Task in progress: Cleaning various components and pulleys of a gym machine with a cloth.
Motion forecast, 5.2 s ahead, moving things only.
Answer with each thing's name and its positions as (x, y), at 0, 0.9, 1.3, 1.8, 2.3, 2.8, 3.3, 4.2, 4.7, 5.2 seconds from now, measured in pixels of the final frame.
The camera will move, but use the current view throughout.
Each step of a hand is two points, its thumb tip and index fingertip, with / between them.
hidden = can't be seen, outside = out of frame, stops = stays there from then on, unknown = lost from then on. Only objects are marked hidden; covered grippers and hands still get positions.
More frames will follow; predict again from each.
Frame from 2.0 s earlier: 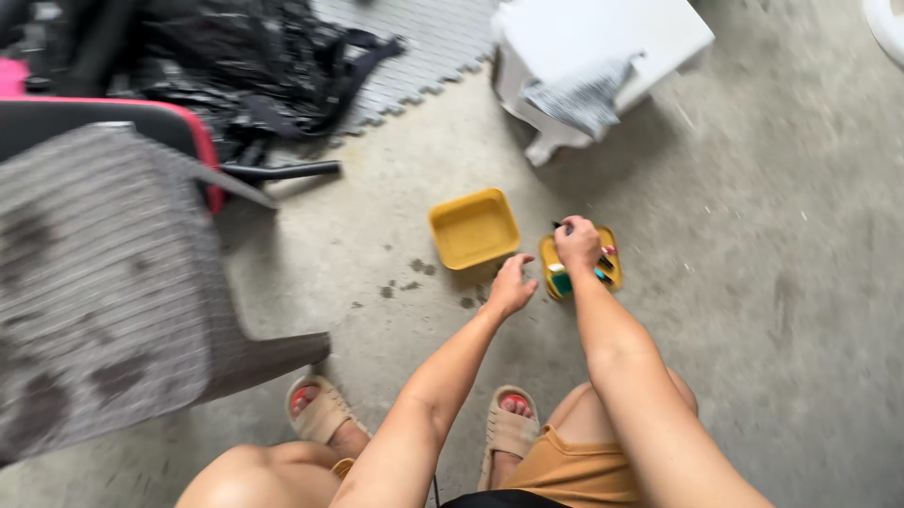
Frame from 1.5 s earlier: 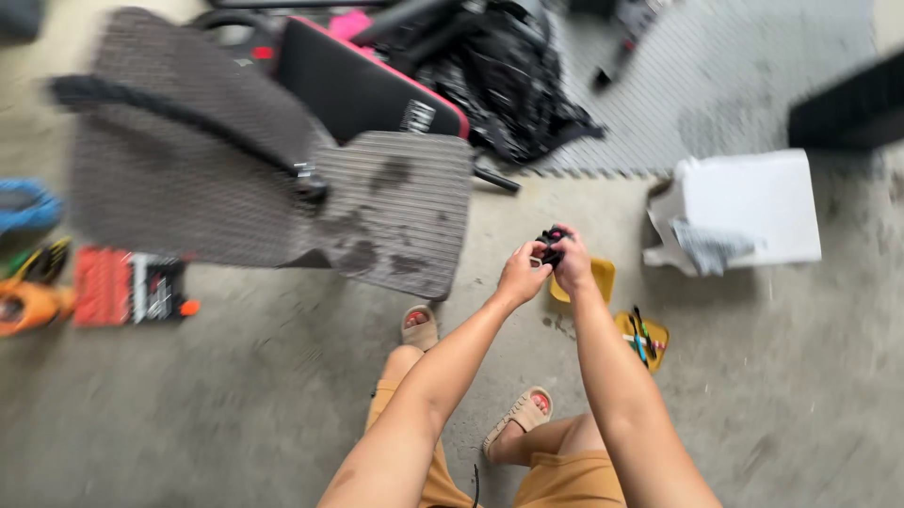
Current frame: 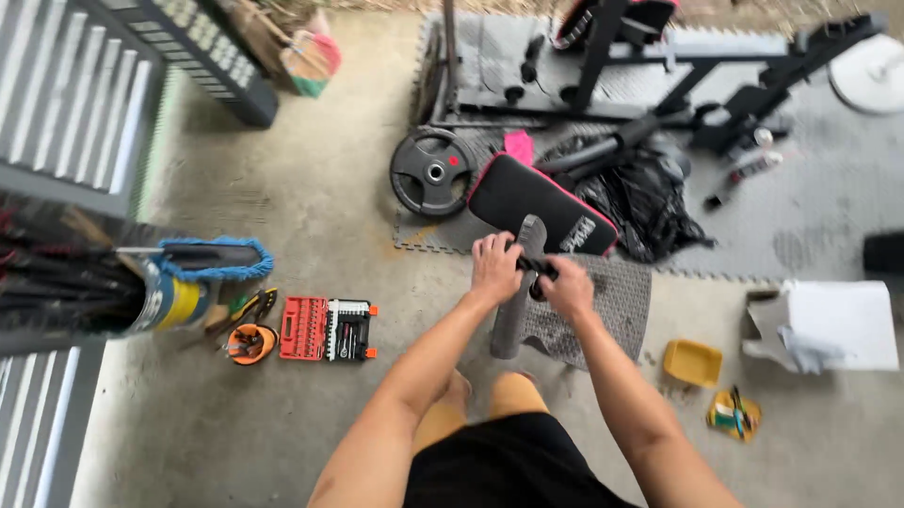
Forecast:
dark gray cloth with pink trim: (547, 272) (506, 112) (481, 141) (492, 165) (536, 232) (532, 337) (517, 405) (542, 399) (533, 366) (464, 255)
gray woven plastic chair: (572, 303) (572, 303) (572, 303) (572, 303) (572, 303) (581, 329) (572, 334) (559, 298) (495, 269) (380, 180)
black tricep rope attachment: (531, 264) (483, 104) (471, 112) (481, 167) (465, 121) stops
left hand: (518, 271)/(520, 255) (471, 126)/(467, 107) (451, 158)/(450, 151) (438, 170)/(437, 164) (512, 239)/(512, 230) (538, 287)/(534, 262) (535, 283)/(535, 266) (517, 266)/(517, 269) (432, 269)/(433, 272) (316, 212)/(316, 212)
right hand: (541, 277)/(545, 258) (491, 115)/(503, 101) (477, 130)/(490, 120) (490, 154)/(503, 144) (552, 215)/(552, 211) (546, 318)/(546, 316) (528, 378)/(521, 386) (545, 379)/(545, 390) (524, 343)/(530, 352) (453, 241)/(455, 246)

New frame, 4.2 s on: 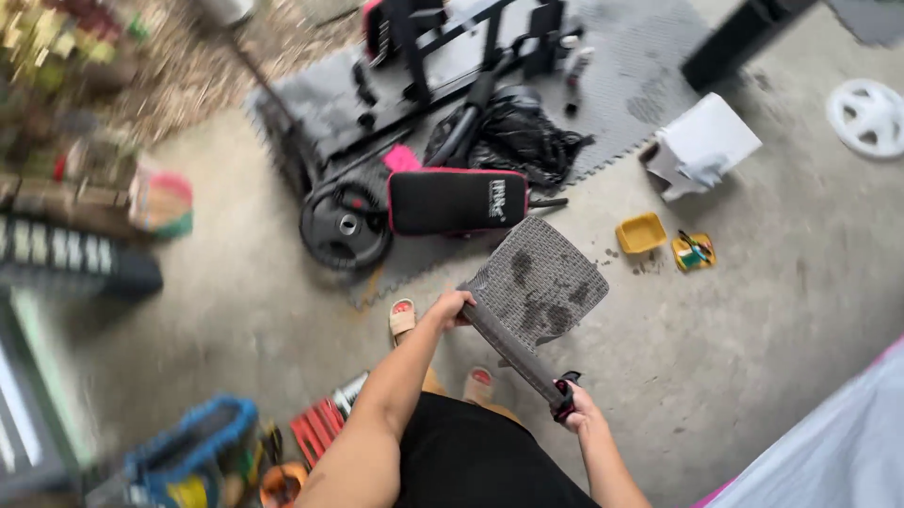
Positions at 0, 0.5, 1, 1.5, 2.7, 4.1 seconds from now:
dark gray cloth with pink trim: (564, 397) (540, 376) (426, 321) (317, 255) (118, 39) outside
gray woven plastic chair: (527, 301) (448, 328) (282, 332) (126, 248) outside outside
left hand: (477, 298)/(478, 300) (404, 350)/(407, 351) (263, 373)/(263, 372) (107, 303)/(118, 303) outside outside
right hand: (555, 377)/(562, 387) (522, 360)/(531, 366) (409, 314)/(413, 317) (297, 247)/(304, 254) (107, 21)/(105, 27) outside

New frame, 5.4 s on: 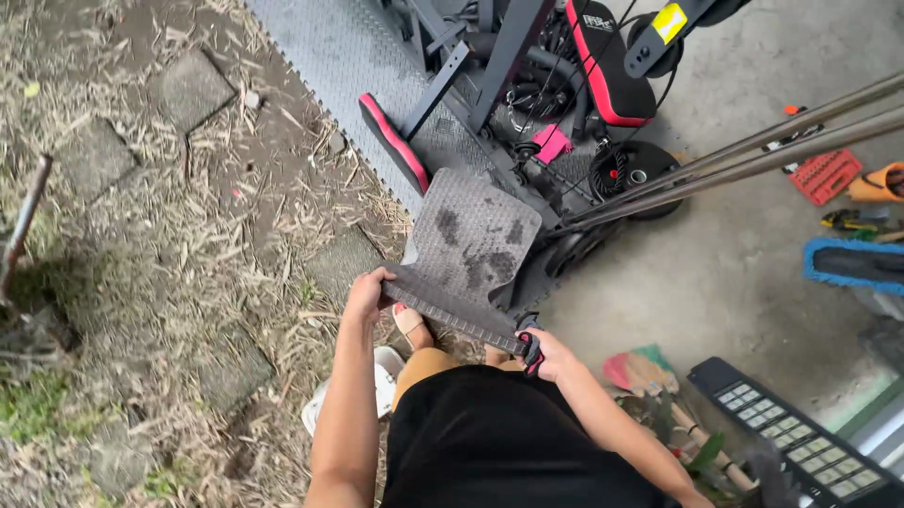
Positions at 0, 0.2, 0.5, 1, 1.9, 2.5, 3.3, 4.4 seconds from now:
dark gray cloth with pink trim: (530, 346) (497, 320) (479, 291) (463, 306) (425, 305) (478, 250) (488, 201) (500, 191)
gray woven plastic chair: (466, 254) (465, 231) (461, 212) (462, 219) (434, 217) (415, 226) (386, 214) (411, 192)
left hand: (390, 271)/(391, 272) (381, 223)/(383, 226) (374, 187)/(379, 193) (371, 187)/(373, 192) (352, 230)/(342, 214) (340, 253)/(291, 252) (345, 248)/(297, 252) (354, 222)/(347, 227)
right hand: (518, 328)/(522, 334) (492, 298)/(489, 304) (474, 275)/(471, 283) (462, 287)/(462, 292) (415, 291)/(411, 297) (476, 240)/(477, 229) (492, 193)/(500, 193) (503, 177)/(510, 168)

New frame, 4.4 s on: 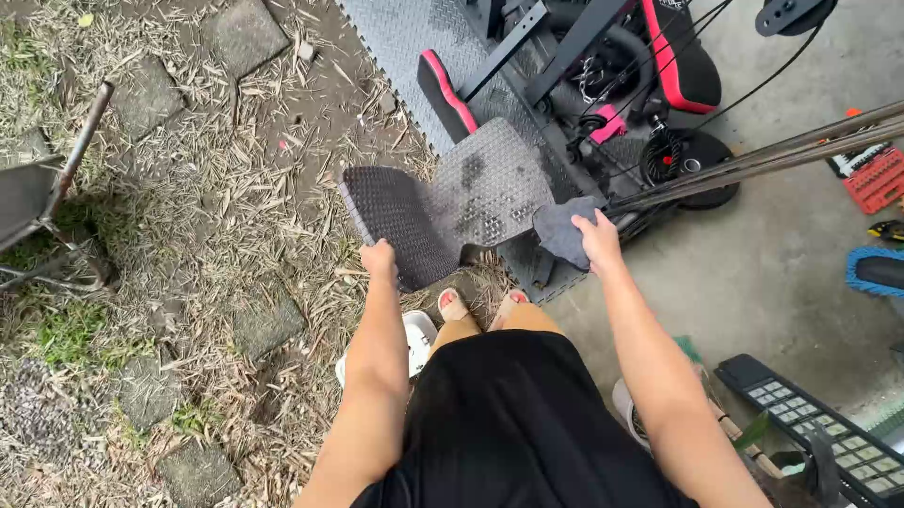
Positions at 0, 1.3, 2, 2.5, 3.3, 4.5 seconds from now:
dark gray cloth with pink trim: (566, 230) (582, 184) (623, 33) outside outside hidden
gray woven plastic chair: (445, 202) (475, 231) stops
left hand: (383, 236)/(372, 240) (598, 154)/(598, 139) outside outside outside unknown
right hand: (576, 215)/(583, 205) (614, 148)/(620, 118) outside outside outside unknown

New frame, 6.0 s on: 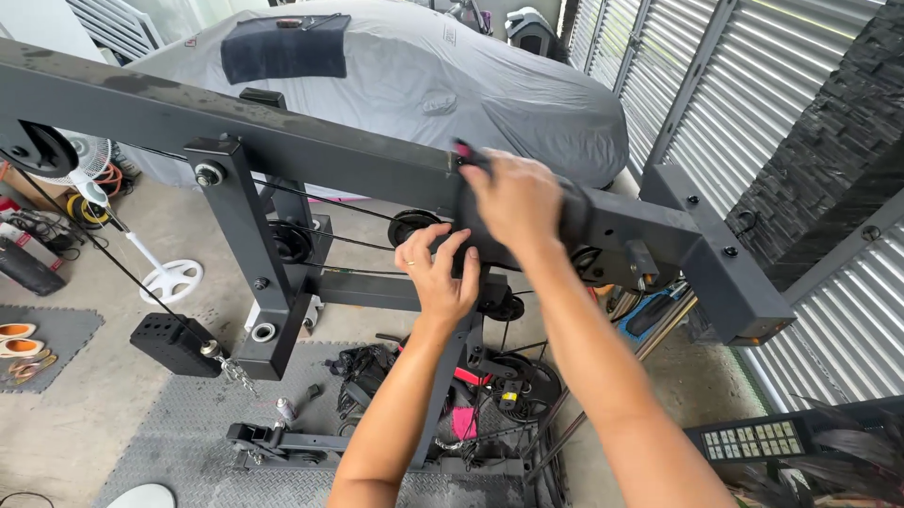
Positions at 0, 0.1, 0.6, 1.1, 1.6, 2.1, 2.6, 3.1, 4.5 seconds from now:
dark gray cloth with pink trim: (523, 212) (489, 205) (567, 229) (517, 201) (481, 197) (372, 181) (465, 196) (460, 193) (480, 213)
left hand: (474, 250)/(467, 232) (482, 254)/(468, 233) (534, 266)/(522, 239) (482, 251)/(467, 225) (445, 244)/(424, 212) (420, 238)/(369, 212) (480, 256)/(455, 229) (496, 268)/(485, 234) (516, 302)/(501, 259)
right hand: (465, 167)/(488, 151) (429, 163)/(456, 149) (544, 194)/(569, 181) (467, 151)/(471, 139) (432, 174)/(442, 145) (326, 154)/(331, 112) (418, 175)/(453, 137) (417, 201)/(442, 142) (438, 238)/(460, 184)

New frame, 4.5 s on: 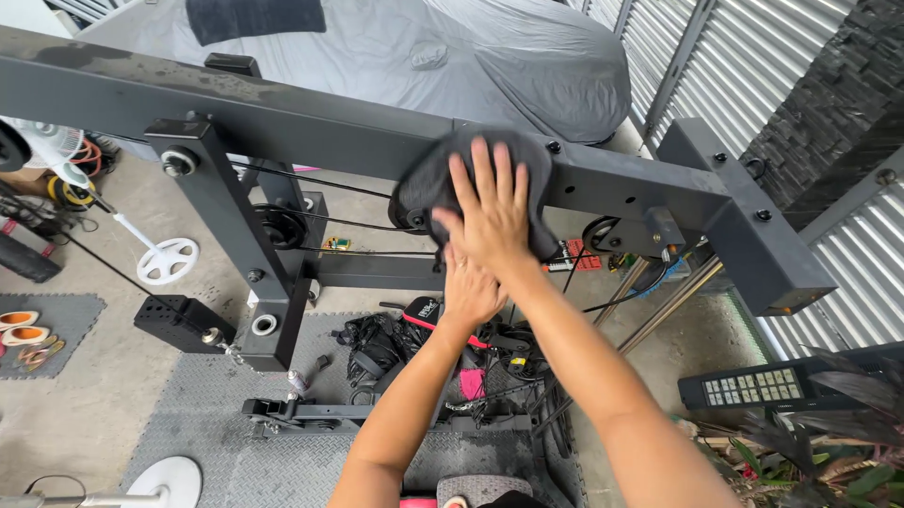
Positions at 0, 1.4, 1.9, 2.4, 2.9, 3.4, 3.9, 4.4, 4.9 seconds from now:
dark gray cloth with pink trim: (477, 186) (661, 167) (678, 180) (845, 253) (732, 191) (738, 208) (880, 262) (834, 278) (805, 255)
left hand: (518, 275)/(501, 231) (677, 232)/(679, 189) (723, 240)/(732, 204) (863, 338)/(894, 297) (714, 278)/(710, 268) (736, 256)/(736, 239) (864, 265)/(873, 204) (808, 262)/(840, 223) (782, 190)/(750, 174)
right hand: (435, 215)/(455, 156) (663, 147)/(704, 136) (702, 177)/(716, 159) (886, 239)/(886, 228) (692, 163)/(689, 144) (752, 192)/(767, 169) outside (802, 293)/(853, 256) (789, 283)/(828, 217)

